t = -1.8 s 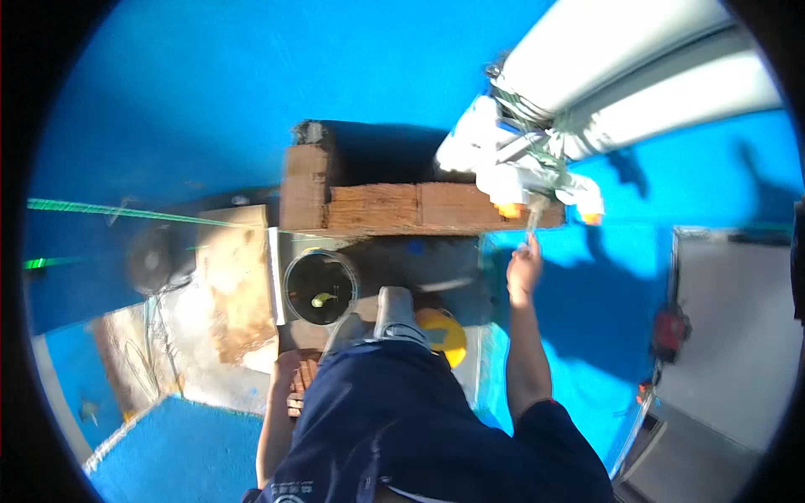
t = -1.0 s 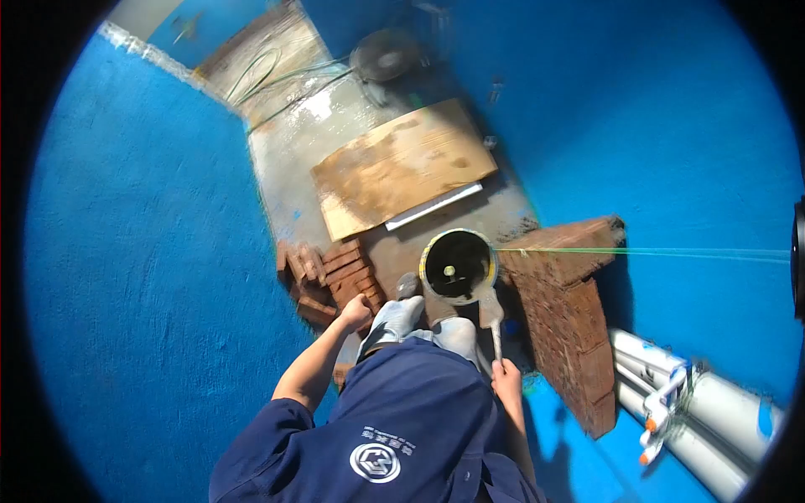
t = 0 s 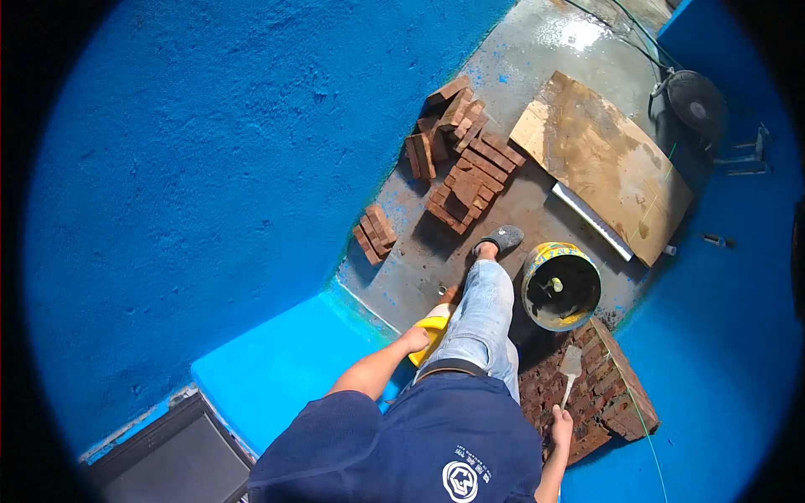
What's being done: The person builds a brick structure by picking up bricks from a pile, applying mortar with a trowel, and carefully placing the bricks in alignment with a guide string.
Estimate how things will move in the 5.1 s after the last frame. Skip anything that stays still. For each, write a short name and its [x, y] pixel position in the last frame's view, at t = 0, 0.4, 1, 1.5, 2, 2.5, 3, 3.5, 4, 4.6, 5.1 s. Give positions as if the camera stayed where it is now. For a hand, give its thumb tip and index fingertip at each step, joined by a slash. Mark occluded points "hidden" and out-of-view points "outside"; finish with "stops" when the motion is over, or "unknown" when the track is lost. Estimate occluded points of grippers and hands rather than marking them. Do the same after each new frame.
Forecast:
flat metal brick cleaver trowel: [570, 372] [550, 376] [513, 322] [501, 297] [514, 237] [497, 175] [505, 168] [518, 168] [537, 169] [512, 244] [504, 208]
pair of red bricks: [420, 156] [420, 156] [420, 156] [423, 157] [448, 158] [474, 157] [474, 160] [474, 165] [468, 171] [467, 172] [464, 183]
left hand: [433, 342]/[430, 342] [439, 328]/[439, 332] [430, 237]/[425, 238] [428, 170]/[403, 163] [434, 185]/[425, 155] [467, 176]/[472, 152] [468, 182]/[474, 156] [468, 186]/[471, 158] [464, 187]/[467, 161] [457, 183]/[466, 159] [462, 187]/[466, 186]
right hand: [557, 405]/[553, 416] [541, 406]/[539, 418] [501, 357]/[497, 369] [487, 316]/[491, 323] [506, 264]/[507, 267] [502, 202]/[505, 210] [503, 201]/[505, 209] [509, 200]/[509, 209] [516, 202]/[515, 209] [505, 271]/[503, 282] [510, 239]/[507, 247]

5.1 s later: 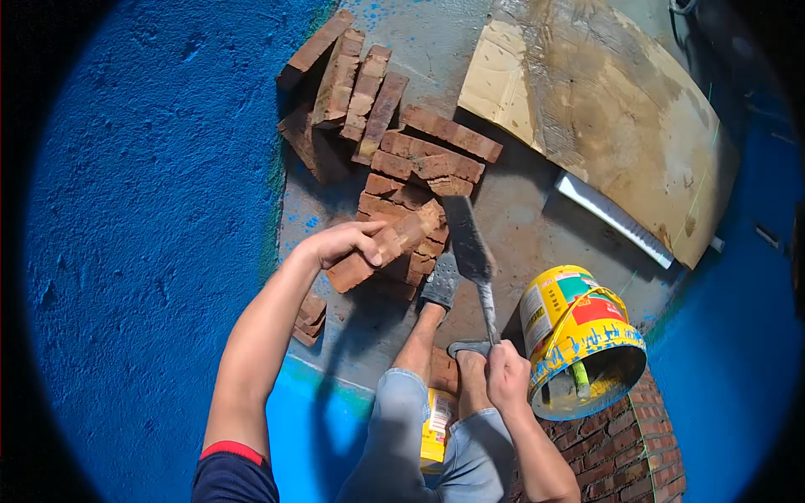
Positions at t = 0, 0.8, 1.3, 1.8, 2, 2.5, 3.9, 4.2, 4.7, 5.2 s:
flat metal brick cleaver trowel: [479, 270] [480, 262] [497, 279] [501, 329] [494, 329] [472, 156] [662, 351] [694, 438] hidden hidden
pair of red bricks: [381, 249] [385, 278] [367, 260] [388, 187] [385, 196] stops
broken red brick pieces: [440, 176] [440, 176] [440, 176] [440, 176] [440, 176] [422, 241] [560, 430] [589, 498] outside hidden
left hand: [378, 259]/[394, 226] [374, 291]/[381, 246] [367, 274]/[374, 224] [412, 208]/[373, 161] [438, 240]/[454, 216] [422, 247]/[423, 227] [536, 462]/[544, 418] outside/[580, 483] outside unknown
right hand: [499, 348]/[496, 358] [485, 335]/[485, 345] [487, 344]/[484, 352] [490, 386]/[480, 404] [483, 385]/[471, 404] [466, 233]/[482, 214] [573, 446]/[597, 407] outside/[624, 476] outside unknown

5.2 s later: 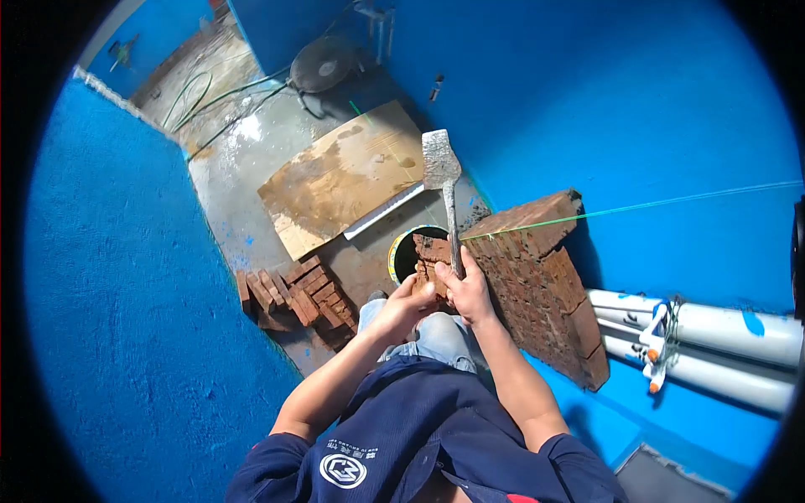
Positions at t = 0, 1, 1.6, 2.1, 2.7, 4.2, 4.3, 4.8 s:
flat metal brick cleaver trowel: [447, 189] [500, 238] [572, 304] [568, 266] [566, 271] [565, 298] [569, 288] [575, 245]
broken red brick pieces: [431, 265] [467, 302] [526, 286] [526, 231] [547, 235] [560, 196] stops
left hand: [428, 285]/[433, 272] [464, 307]/[467, 309] [528, 280]/[528, 276] [533, 230]/[526, 230] [534, 273]/[537, 255] [561, 201]/[571, 198] [560, 201]/[569, 198] [560, 209]/[568, 199]
right hand: [439, 266]/[450, 245] [477, 308]/[492, 291] [544, 350]/[553, 338] [554, 315]/[558, 301] [549, 313]/[556, 300] [551, 337]/[552, 329] [556, 327]/[557, 320] [563, 281]/[568, 273]

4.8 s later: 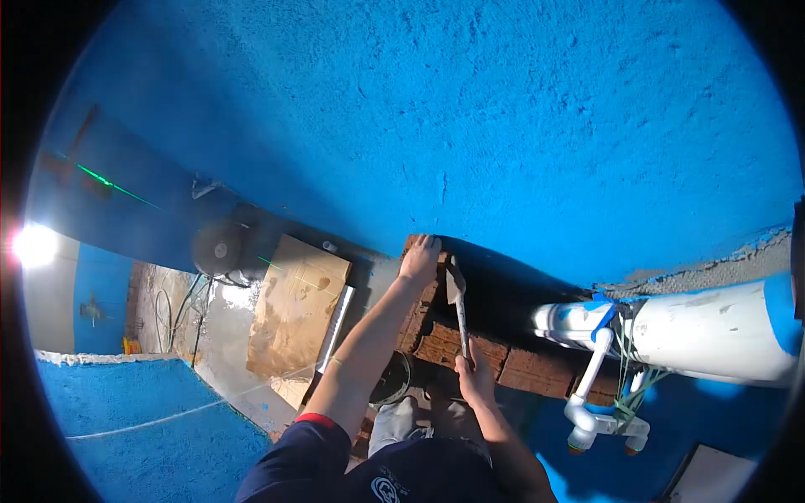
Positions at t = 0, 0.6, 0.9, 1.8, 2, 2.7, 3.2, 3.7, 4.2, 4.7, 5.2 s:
flat metal brick cleaver trowel: [459, 302] [459, 303] [460, 303] [469, 289] [470, 278] [461, 264] [457, 255] [457, 256] [459, 262] [384, 241] [403, 242]
left hand: [432, 262]/[436, 243] [444, 267]/[417, 242] [445, 262]/[421, 243] [461, 279]/[444, 246] [466, 280]/[448, 248] unknown
right hand: [460, 358]/[469, 338] [462, 361]/[472, 339] [463, 362]/[471, 341] [484, 347]/[489, 325] [491, 337]/[492, 316] [490, 317]/[488, 297] [492, 307]/[489, 287] [492, 308]/[490, 289] [492, 316]/[490, 296] [423, 252]/[416, 237] [412, 213]/[415, 218]

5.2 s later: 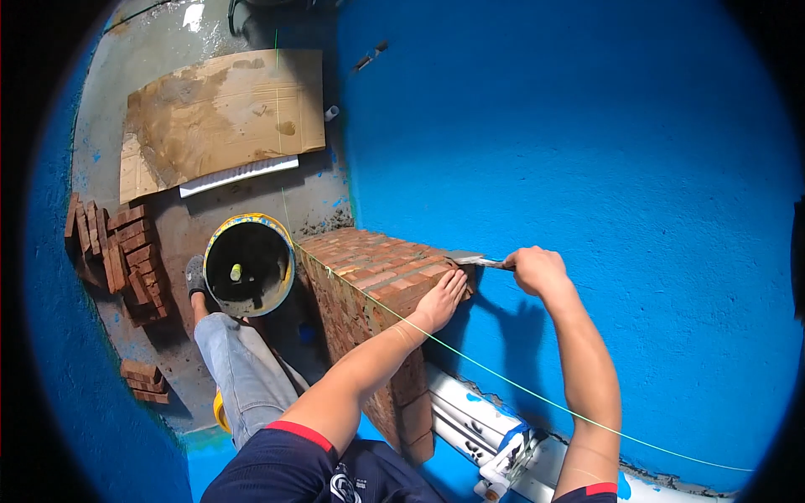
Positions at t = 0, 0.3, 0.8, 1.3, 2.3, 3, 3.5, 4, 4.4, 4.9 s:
flat metal brick cleaver trowel: [478, 262] [515, 265] [477, 262] [451, 255] [510, 266] [426, 384] [204, 349] [138, 339] [181, 387] [173, 368]
yellow-handled mortar trowel: [237, 272] [237, 272] [237, 272] [237, 272] [237, 272] [237, 272] [237, 272] [237, 272] [238, 275] [261, 279]
left hand: [452, 308]/[466, 281] [451, 308]/[465, 280] [454, 307]/[465, 283] [458, 306]/[469, 281] [455, 304]/[466, 281] [331, 401]/[315, 395] [212, 356]/[225, 374] [146, 339]/[154, 346] [186, 386]/[193, 392] [185, 379]/[192, 384]
right hand: [524, 272]/[509, 267] [559, 281]/[547, 270] [520, 274]/[504, 268] [496, 262]/[483, 258] [552, 277]/[540, 266] [410, 441]/[399, 446] [205, 401]/[211, 393] [240, 364]/[236, 372] [239, 268]/[236, 281] [263, 301]/[271, 301]

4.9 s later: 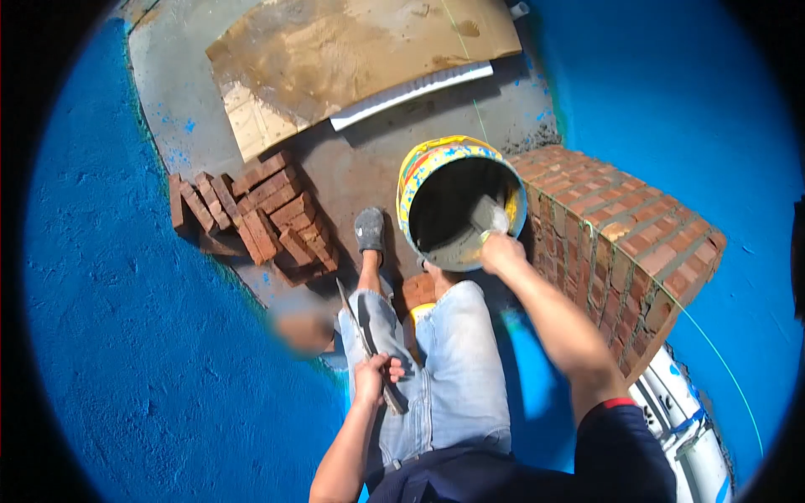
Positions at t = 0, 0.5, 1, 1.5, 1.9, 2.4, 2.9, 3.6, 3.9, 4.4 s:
flat metal brick cleaver trowel: [366, 343] [361, 344] [363, 341] [359, 347] [357, 348] [357, 346] [353, 349] [347, 331] [353, 326] [359, 327]
yellow-handled mortar trowel: [489, 224] [454, 244] [492, 231] [498, 193] [518, 219] [495, 231] [489, 233] [480, 202] [486, 167] [503, 186]
left hand: [384, 354]/[393, 359] [380, 359]/[388, 366] [379, 355]/[388, 359] [378, 361]/[387, 367] [375, 365]/[384, 371] stops
right hand: [484, 245]/[491, 243] [455, 248]/[458, 250] [486, 241]/[483, 252] [500, 211]/[506, 209] [510, 244]/[516, 246] [489, 259]/[493, 266] [484, 260]/[489, 253] [485, 232]/[487, 227] [485, 209]/[485, 205] [488, 229]/[494, 219]

